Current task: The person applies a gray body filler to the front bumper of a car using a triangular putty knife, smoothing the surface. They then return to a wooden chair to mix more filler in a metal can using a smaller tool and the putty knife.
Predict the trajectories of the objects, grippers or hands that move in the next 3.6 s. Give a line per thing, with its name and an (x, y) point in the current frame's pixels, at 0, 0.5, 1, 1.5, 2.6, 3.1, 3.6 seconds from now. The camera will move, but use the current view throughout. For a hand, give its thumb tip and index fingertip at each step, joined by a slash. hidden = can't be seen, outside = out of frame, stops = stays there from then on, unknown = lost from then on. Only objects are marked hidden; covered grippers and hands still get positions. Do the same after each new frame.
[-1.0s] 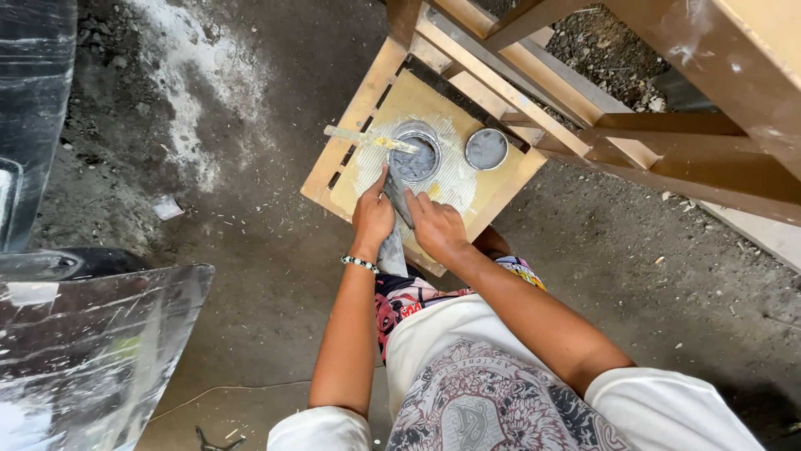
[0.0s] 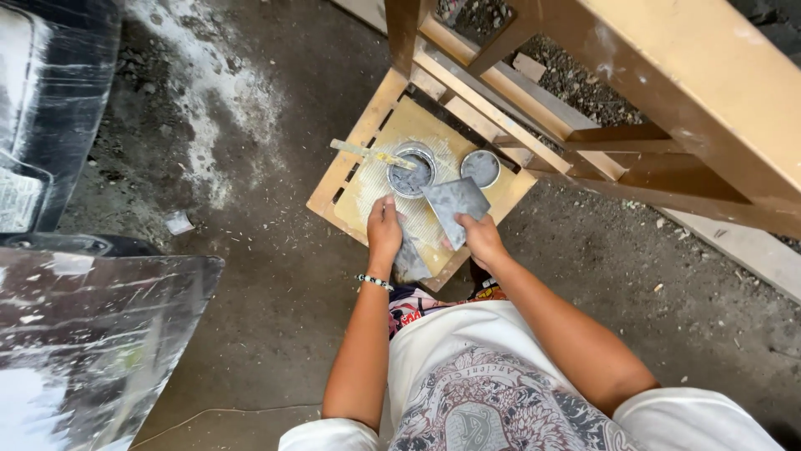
rectangular metal scraper: (457, 207) (464, 200) (461, 224) (464, 215) (469, 217) (454, 213) (450, 205)
triangular putty knife: (409, 259) (425, 255) (423, 280) (419, 273) (424, 220) (402, 219) (426, 231)
left hand: (390, 199)/(394, 198) (396, 222)/(408, 221) (419, 218)/(425, 226) (410, 206)/(414, 212) (408, 229)/(412, 220) (399, 228)/(398, 224) (413, 242)/(397, 226)
right hand: (458, 215)/(452, 217) (465, 212)/(468, 215) (463, 233)/(459, 220) (468, 228)/(469, 225) (463, 234)/(458, 241) (473, 235)/(468, 222) (468, 225)/(464, 205)

